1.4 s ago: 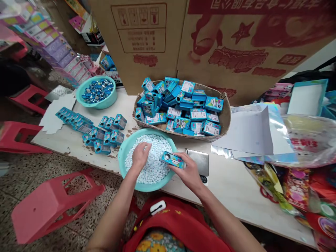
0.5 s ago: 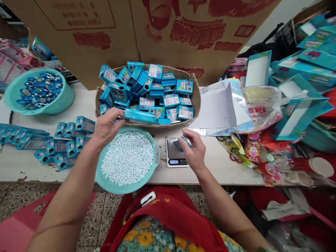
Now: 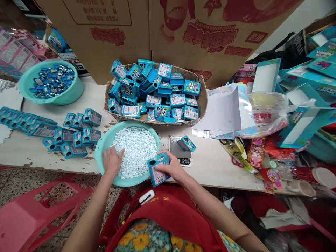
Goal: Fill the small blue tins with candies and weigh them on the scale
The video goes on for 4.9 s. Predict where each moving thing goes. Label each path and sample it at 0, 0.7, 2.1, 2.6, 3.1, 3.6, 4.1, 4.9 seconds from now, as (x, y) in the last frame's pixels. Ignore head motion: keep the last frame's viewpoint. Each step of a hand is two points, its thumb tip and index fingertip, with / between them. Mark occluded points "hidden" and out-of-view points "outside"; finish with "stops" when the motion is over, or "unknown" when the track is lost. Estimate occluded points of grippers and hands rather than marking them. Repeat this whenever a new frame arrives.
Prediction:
small blue candy tin: (159, 169) (151, 153) (134, 153) (133, 153) (134, 148) (139, 152) (147, 148) (134, 158)
left hand: (126, 148)/(120, 143) (129, 138)/(130, 142) (111, 134)/(116, 141) (110, 135)/(118, 145) (115, 137)/(122, 147) (121, 130)/(126, 131) (135, 141)/(133, 145) (109, 136)/(114, 143)
right hand: (155, 167)/(158, 156) (148, 158)/(152, 151) (127, 158)/(131, 149) (127, 157)/(131, 148) (130, 153)/(134, 143) (135, 156)/(139, 146) (144, 153)/(148, 145) (129, 161)/(132, 152)

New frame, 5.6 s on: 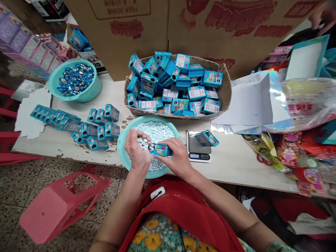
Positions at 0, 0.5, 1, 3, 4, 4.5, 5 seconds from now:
small blue candy tin: (207, 139) (207, 139) (207, 139) (90, 148) stops
small blue candy tin: (160, 150) (164, 148) (240, 162) (206, 137) (206, 140) stops
small blue candy tin: (180, 105) (180, 105) (180, 105) (180, 105) (187, 111) (169, 146) (158, 147)
left hand: (137, 128)/(143, 135) (137, 125)/(141, 133) (159, 138)/(157, 138) (89, 147)/(83, 147) (157, 136)/(153, 138) (146, 133)/(146, 135) unknown
right hand: (155, 153)/(158, 143) (161, 154)/(164, 144) (241, 164)/(248, 162) (203, 138)/(209, 130) (185, 114)/(187, 107) (169, 147)/(170, 135) (151, 158)/(162, 137)

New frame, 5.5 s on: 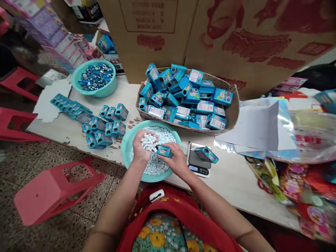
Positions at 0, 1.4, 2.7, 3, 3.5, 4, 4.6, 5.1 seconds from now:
small blue candy tin: (164, 151) (158, 151) (172, 148) (168, 145) (157, 156) (158, 152) (161, 152) (163, 154)
left hand: (144, 132)/(147, 135) (143, 132)/(146, 139) (166, 141)/(164, 137) (157, 146)/(155, 146) (140, 135)/(141, 138) (139, 132)/(142, 138) (145, 132)/(148, 139) (153, 130)/(156, 137)
right hand: (160, 156)/(162, 146) (154, 154)/(158, 146) (168, 153)/(174, 142) (166, 150)/(171, 142) (152, 159)/(155, 150) (155, 157)/(158, 149) (157, 156)/(160, 148) (162, 160)/(166, 151)

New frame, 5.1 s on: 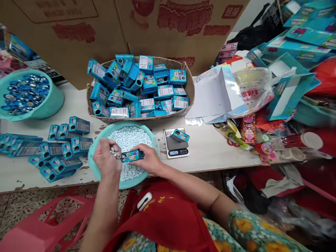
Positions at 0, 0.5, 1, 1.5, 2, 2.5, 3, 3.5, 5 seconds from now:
small blue candy tin: (180, 137) (180, 137) (180, 137) (180, 137) (180, 137) (180, 137) (139, 129) (89, 128) (88, 131)
small blue candy tin: (131, 156) (191, 151) (218, 150) (215, 149) (214, 146) (213, 149) (192, 140) (181, 139) (142, 147)
left hand: (100, 137)/(111, 143) (150, 126)/(150, 135) (181, 113)/(181, 122) (176, 112)/(176, 122) (135, 142)/(135, 144) (176, 135)/(178, 128) (141, 132)/(132, 123) (93, 126)/(86, 127) (116, 132)/(122, 139)
right hand: (129, 163)/(131, 152) (191, 156)/(195, 147) (219, 151)/(223, 147) (217, 150)/(221, 145) (214, 148)/(220, 143) (212, 151)/(218, 145) (192, 143)/(197, 138) (200, 147)/(202, 142) (137, 152)/(137, 143)

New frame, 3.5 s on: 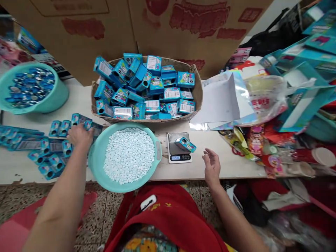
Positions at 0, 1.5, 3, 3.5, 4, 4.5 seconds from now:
small blue candy tin: (185, 145) (144, 152) (185, 143) stops
small blue candy tin: (123, 113) (123, 113) (126, 125) (145, 167) (145, 155) (134, 157)
left hand: (96, 126)/(88, 125) (120, 137)/(125, 144) (131, 131)/(123, 118) (131, 146)/(125, 146) (118, 142)/(121, 146) (102, 141)/(106, 146)
right hand: (205, 156)/(207, 150) (140, 158)/(140, 148) (167, 153)/(176, 135) (144, 176)/(147, 164) (141, 162)/(143, 154) (128, 165)/(128, 155)

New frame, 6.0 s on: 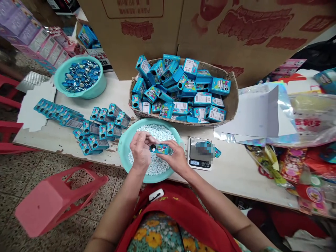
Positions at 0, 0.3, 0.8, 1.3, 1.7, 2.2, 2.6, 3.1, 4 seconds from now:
small blue candy tin: (160, 149) (170, 149) (169, 148) (160, 153) (162, 152) (161, 150) (162, 151) (177, 155) (253, 176)
left hand: (142, 132)/(147, 136) (158, 132)/(155, 130) (151, 141)/(150, 144) (144, 135)/(144, 139) (146, 133)/(148, 138) (147, 132)/(149, 137) (149, 134)/(151, 138) (156, 137)/(155, 140) (163, 135)/(159, 139)
right hand: (158, 155)/(160, 145) (170, 156)/(173, 146) (167, 153)/(170, 144) (157, 158)/(158, 149) (158, 157)/(160, 147) (159, 156)/(161, 147) (159, 156)/(161, 147) (174, 162)/(177, 151) (253, 180)/(256, 172)

